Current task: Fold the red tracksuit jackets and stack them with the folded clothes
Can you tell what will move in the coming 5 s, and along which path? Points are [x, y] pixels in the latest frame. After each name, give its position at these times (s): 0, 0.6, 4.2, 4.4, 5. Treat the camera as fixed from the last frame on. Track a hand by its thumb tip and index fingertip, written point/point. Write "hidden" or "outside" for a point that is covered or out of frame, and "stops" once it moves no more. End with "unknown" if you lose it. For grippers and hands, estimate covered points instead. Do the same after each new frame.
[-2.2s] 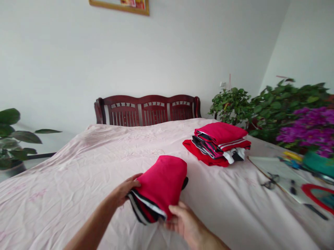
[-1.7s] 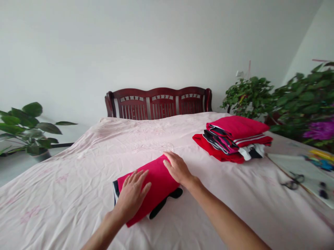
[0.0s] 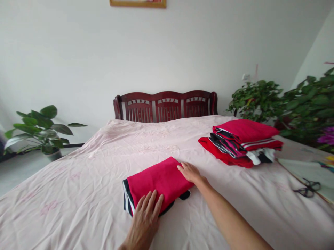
red tracksuit jacket with navy sleeves: [158, 184] [161, 180] [247, 129] stops
left hand: [150, 214]/[163, 196] [152, 193]/[158, 182] [150, 200]/[155, 193] [147, 199]/[149, 188] [149, 201]/[153, 190]
right hand: [178, 167]/[179, 163] [192, 204]/[188, 197] [200, 180]/[194, 172] [199, 183]/[195, 174] [200, 183]/[193, 175]

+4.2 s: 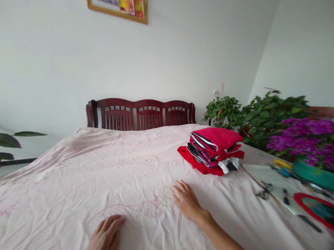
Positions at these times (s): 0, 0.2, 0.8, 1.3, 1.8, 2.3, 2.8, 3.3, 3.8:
red tracksuit jacket with navy sleeves: [217, 138] [217, 138] [217, 138] [217, 138] [217, 138] [217, 138] [217, 138] [217, 138] [155, 197]
left hand: [116, 231]/[125, 219] [114, 229]/[118, 214] [115, 232]/[123, 215] [116, 231]/[123, 215] [116, 231]/[123, 215] [116, 231]/[123, 215] [116, 231]/[124, 216] [117, 230]/[125, 215] [99, 220]/[102, 208]
right hand: [177, 195]/[171, 186] [176, 199]/[172, 188] [176, 199]/[169, 190] [178, 198]/[172, 190] [178, 199]/[173, 190] [189, 186]/[188, 183] [228, 149]/[226, 151] [220, 134]/[221, 135] [145, 208]/[148, 199]

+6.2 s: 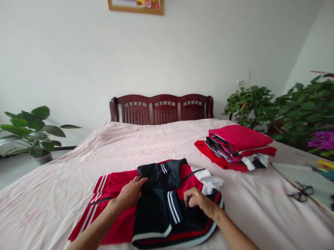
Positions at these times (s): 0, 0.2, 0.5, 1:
left hand: [138, 192]/[147, 180] [137, 190]/[145, 184] [137, 184]/[139, 183] [115, 165]/[114, 160]
right hand: [192, 205]/[187, 207] [193, 205]/[188, 209] [194, 213]/[188, 219] [191, 184]/[185, 183]

